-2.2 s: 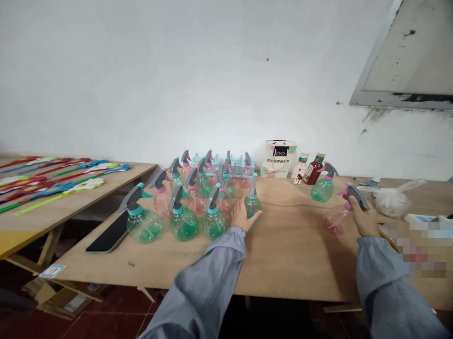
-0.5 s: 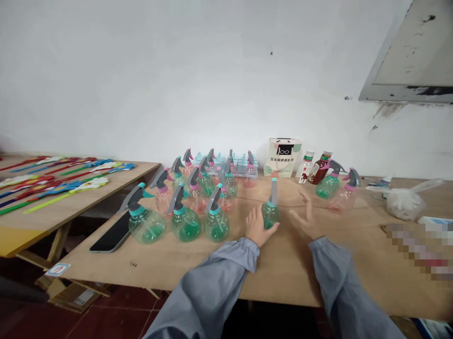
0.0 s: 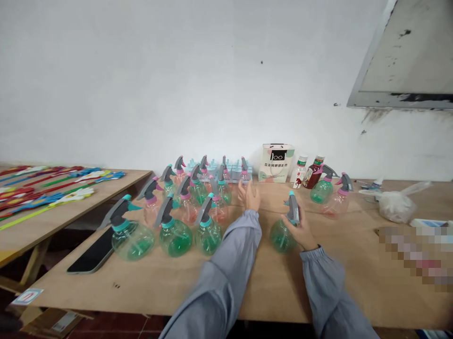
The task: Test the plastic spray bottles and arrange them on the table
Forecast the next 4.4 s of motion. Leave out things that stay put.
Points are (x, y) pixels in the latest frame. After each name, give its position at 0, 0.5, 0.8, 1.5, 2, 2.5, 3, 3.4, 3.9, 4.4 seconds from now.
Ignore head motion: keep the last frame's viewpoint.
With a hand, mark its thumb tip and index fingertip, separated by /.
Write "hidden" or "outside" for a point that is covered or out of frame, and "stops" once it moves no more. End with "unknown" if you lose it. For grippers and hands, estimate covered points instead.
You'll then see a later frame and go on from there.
green spray bottle: (285, 231) (287, 225) (287, 240) (275, 243) (274, 244) (274, 246) (274, 248) (274, 249) (281, 242) (364, 241)
pink spray bottle: (245, 180) (246, 181) (249, 198) (242, 212) stops
left hand: (256, 190)/(252, 181) (253, 183)/(252, 176) (259, 204)/(258, 196) (249, 221)/(252, 211) stops
right hand: (282, 216)/(287, 201) (283, 216)/(285, 202) (292, 212)/(281, 205) (277, 213)/(272, 213) (278, 215)/(274, 213) (278, 213)/(272, 213) (278, 215)/(273, 214) (279, 217)/(272, 211) (289, 212)/(283, 208) (365, 220)/(368, 216)

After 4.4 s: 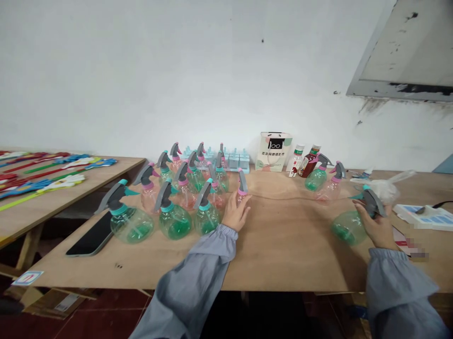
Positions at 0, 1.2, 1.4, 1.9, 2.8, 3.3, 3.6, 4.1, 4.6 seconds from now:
green spray bottle: (352, 222) (349, 203) stops
pink spray bottle: (242, 198) (244, 197) (254, 203) (266, 208) (265, 223) stops
green spray bottle: (207, 216) (207, 216) (207, 216) (207, 216) (228, 202) (233, 201) stops
left hand: (247, 207)/(250, 197) (250, 211)/(252, 196) (258, 219)/(262, 202) (224, 212)/(217, 209) (240, 206)/(224, 193) (244, 210)/(228, 191) stops
right hand: (355, 204)/(357, 201) (318, 211)/(331, 205) (269, 205)/(278, 188) (260, 189)/(261, 181) (263, 194)/(254, 196) (265, 194)/(257, 195) (267, 193)/(261, 195) stops

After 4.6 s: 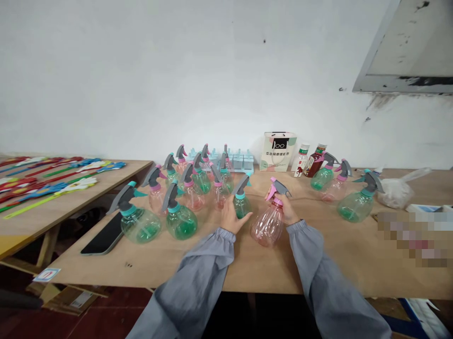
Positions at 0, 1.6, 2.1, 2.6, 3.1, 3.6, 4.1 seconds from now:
pink spray bottle: (268, 220) hidden hidden (390, 224) stops
green spray bottle: (239, 202) (242, 202) (242, 202) (248, 207) (262, 212) (272, 230) (270, 223)
left hand: (251, 212)/(236, 192) (250, 212)/(236, 193) (251, 213)/(236, 193) (248, 212)/(242, 196) (235, 204)/(227, 191) (231, 199)/(218, 188) (235, 201)/(222, 189)

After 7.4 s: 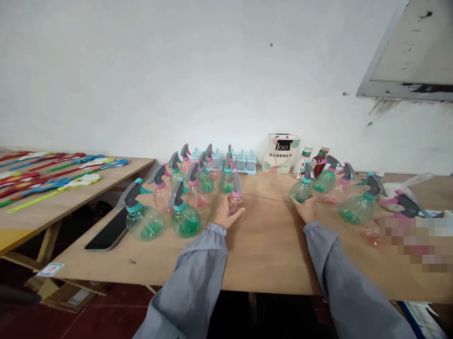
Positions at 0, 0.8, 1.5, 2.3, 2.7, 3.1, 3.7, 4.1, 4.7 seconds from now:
green spray bottle: (302, 187) (305, 178) stops
pink spray bottle: (236, 200) (249, 205) (265, 206) (272, 216) (270, 220) stops
green spray bottle: (227, 178) (227, 178) (227, 178) (233, 194) (232, 202) stops
left hand: (243, 209)/(233, 193) (256, 217)/(246, 198) (256, 208)/(243, 190) (241, 198)/(226, 188) (243, 209)/(227, 197) stops
right hand: (290, 196)/(310, 192) (295, 185)/(317, 188) (257, 200)/(259, 189) (272, 200)/(271, 199) (269, 203)/(267, 198) (268, 199)/(267, 196) (268, 201)/(265, 192) (270, 200)/(267, 191) (270, 200)/(269, 193)

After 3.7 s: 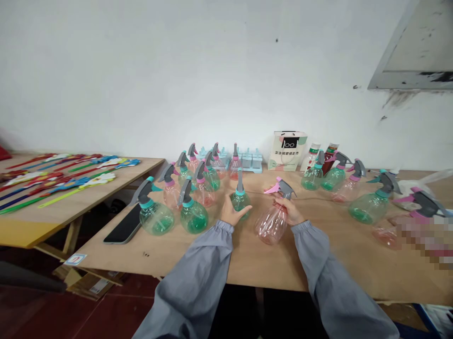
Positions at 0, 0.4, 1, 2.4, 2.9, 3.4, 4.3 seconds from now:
pink spray bottle: (273, 219) (273, 219) (274, 218) (321, 199) (332, 193) (330, 189) (330, 189)
green spray bottle: (239, 200) (239, 200) (240, 199) (240, 199) (239, 201) (246, 204) (267, 213)
left hand: (249, 206)/(234, 194) (249, 206)/(234, 194) (249, 206)/(234, 194) (249, 207)/(235, 194) (250, 208)/(236, 194) (250, 208)/(242, 196) (245, 166)/(242, 158)
right hand: (274, 198)/(271, 189) (275, 198)/(273, 188) (276, 198)/(275, 191) (315, 197)/(329, 192) (324, 195)/(342, 191) (311, 194)/(320, 186) (261, 203)/(262, 187)

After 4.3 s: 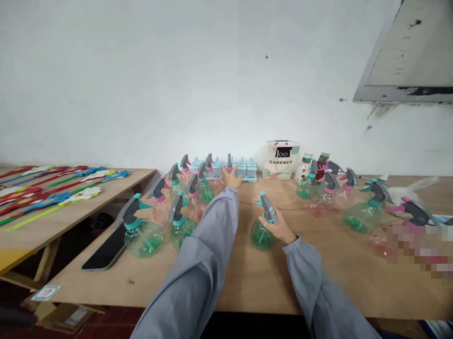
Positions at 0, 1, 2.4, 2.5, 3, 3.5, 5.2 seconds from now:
green spray bottle: (263, 229) (276, 243) (278, 251) (275, 248) (276, 252) (275, 250) (353, 226)
pink spray bottle: (229, 174) (230, 210) (235, 213) stops
left hand: (240, 177)/(236, 169) (239, 216)/(241, 203) (244, 229)/(243, 208) stops
right hand: (257, 218)/(257, 201) (277, 206)/(261, 208) (275, 215)/(265, 211) (275, 214)/(267, 211) (274, 215)/(267, 214) (273, 216)/(264, 211) (356, 206)/(370, 204)

